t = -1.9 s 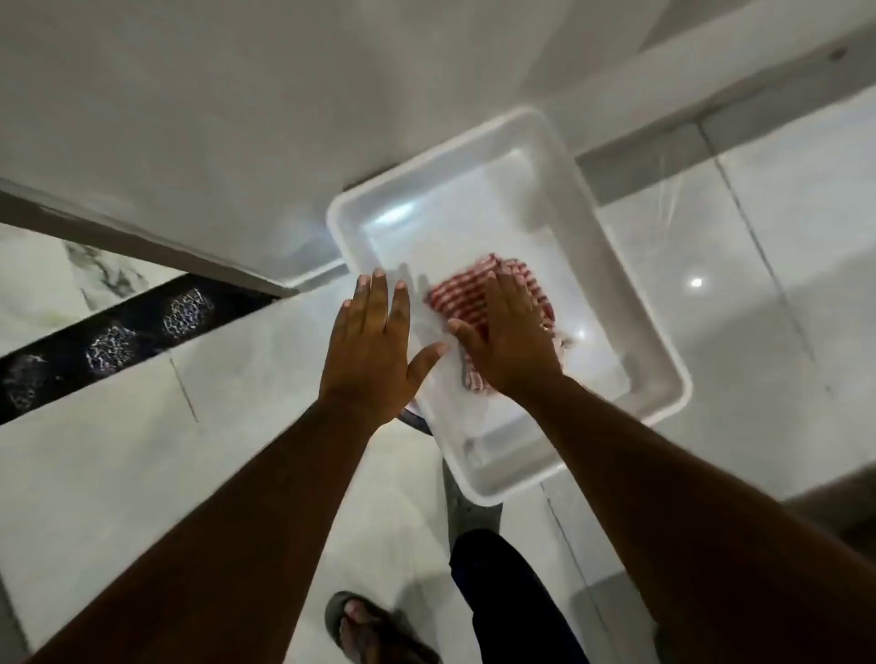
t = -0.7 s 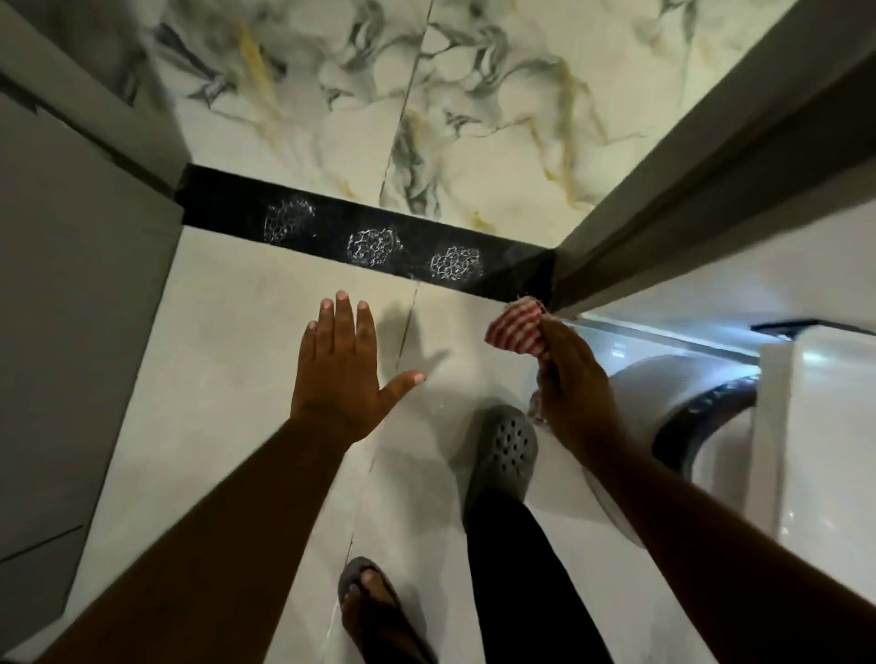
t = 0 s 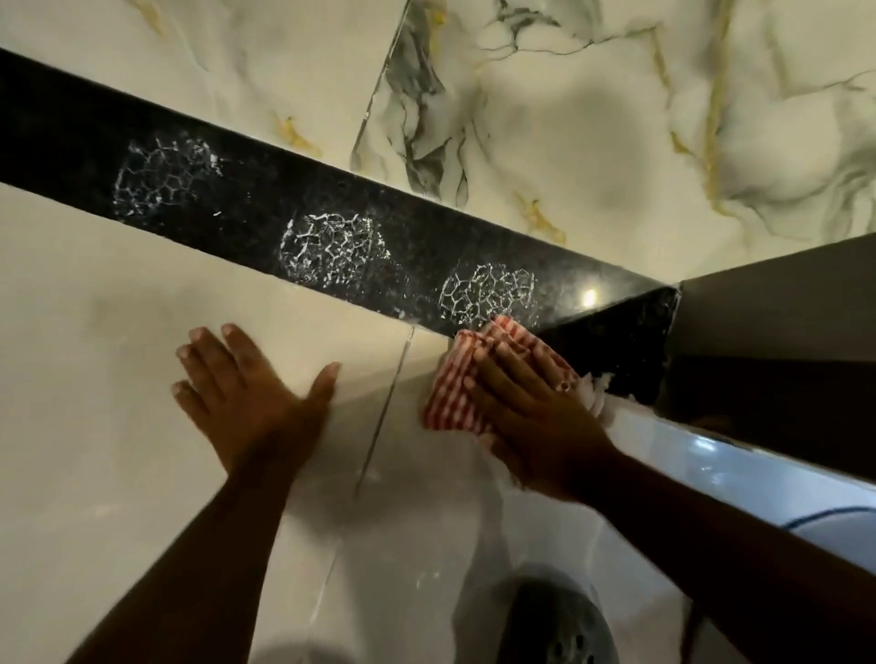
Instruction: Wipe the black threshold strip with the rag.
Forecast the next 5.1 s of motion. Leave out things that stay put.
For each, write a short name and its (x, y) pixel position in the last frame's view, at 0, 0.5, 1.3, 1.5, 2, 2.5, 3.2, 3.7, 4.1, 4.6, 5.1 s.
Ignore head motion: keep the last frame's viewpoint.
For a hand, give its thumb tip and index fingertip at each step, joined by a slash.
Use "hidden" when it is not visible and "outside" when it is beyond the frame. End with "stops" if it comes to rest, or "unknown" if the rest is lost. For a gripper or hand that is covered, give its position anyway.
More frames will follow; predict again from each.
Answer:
red and white checkered rag: (500, 379) (554, 279) (572, 333) (498, 342) (523, 343) (539, 313) (512, 330) (511, 250) (432, 250) (388, 303) (362, 280)
left hand: (329, 364)/(224, 334) (327, 367)/(225, 334) (330, 366)/(228, 329) (328, 365)/(225, 327) (328, 365)/(223, 328) (330, 366)/(223, 328) (329, 364)/(221, 329) (330, 365)/(221, 329) (250, 337)/(122, 290) (232, 316)/(109, 276) (231, 316)/(108, 278)
right hand: (487, 431)/(474, 381) (531, 301)/(556, 263) (542, 367)/(564, 316) (476, 381)/(480, 329) (493, 381)/(510, 330) (515, 350)/(532, 305) (488, 366)/(503, 323) (491, 288)/(512, 234) (423, 288)/(418, 238) (391, 349)/(367, 297) (358, 326)/(340, 278)

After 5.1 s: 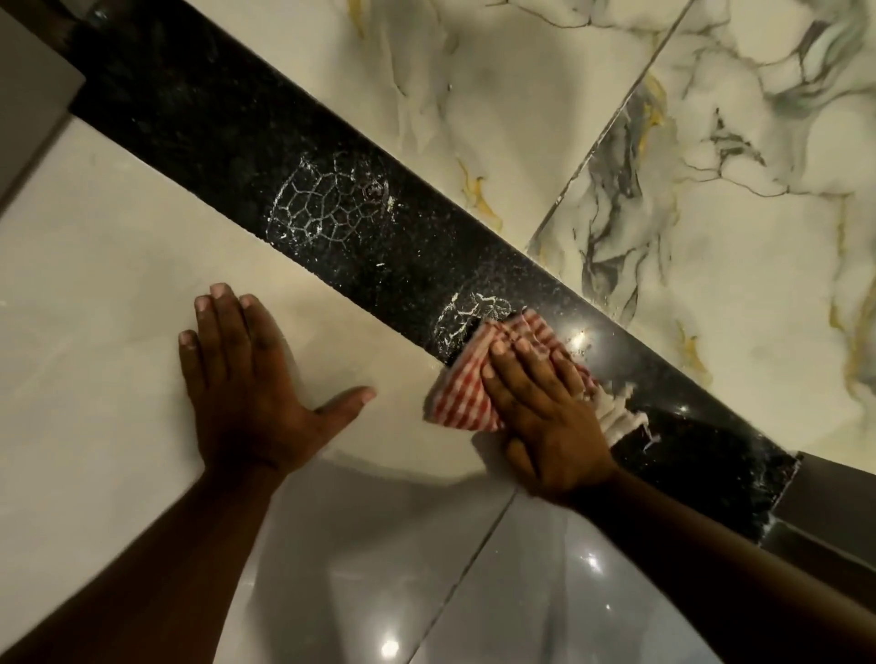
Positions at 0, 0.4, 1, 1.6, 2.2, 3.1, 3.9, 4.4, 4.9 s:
red and white checkered rag: (513, 376) (508, 428) (488, 399) (536, 363) (487, 344) (425, 196) (320, 257) (332, 198) (237, 4)
left hand: (361, 374)/(238, 301) (364, 377)/(242, 297) (363, 374)/(244, 299) (360, 374)/(242, 299) (254, 335)/(114, 250) (253, 333)/(126, 258) (256, 335)/(132, 261) stops
right hand: (500, 426)/(487, 364) (488, 475)/(490, 416) (466, 455)/(467, 390) (507, 419)/(513, 349) (454, 393)/(465, 331) (403, 236)/(423, 179) (292, 320)/(292, 261) (307, 256)/(320, 193) (211, 51)/outside

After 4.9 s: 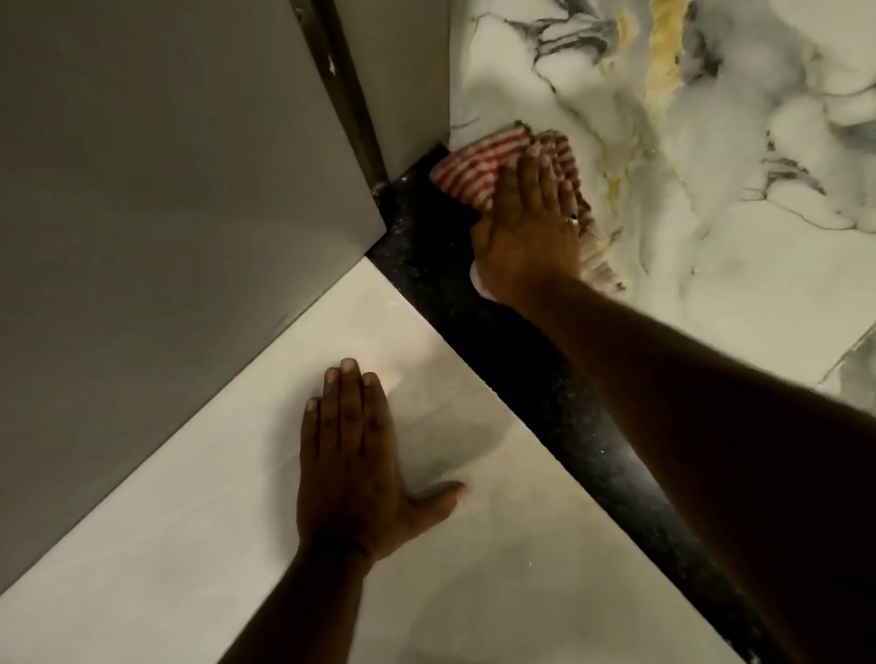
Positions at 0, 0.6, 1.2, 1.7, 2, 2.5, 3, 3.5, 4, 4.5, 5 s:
red and white checkered rag: (517, 185) (449, 199) (489, 250) (546, 281) (523, 352) (596, 393) (714, 501) (787, 547) outside outside outside
left hand: (461, 483)/(370, 378) (461, 483)/(370, 377) (461, 480)/(367, 373) (461, 477)/(365, 376) (460, 480)/(364, 374) (457, 480)/(358, 373) (580, 619)/(476, 520) (578, 616)/(480, 515) outside/(634, 622) outside/(650, 624) outside/(669, 638)
right hand: (486, 221)/(519, 167) (438, 234)/(425, 184) (473, 293)/(470, 238) (536, 325)/(536, 266) (517, 415)/(498, 352) (587, 460)/(567, 393) (702, 569)/(685, 491) (768, 612)/(751, 530) outside outside outside

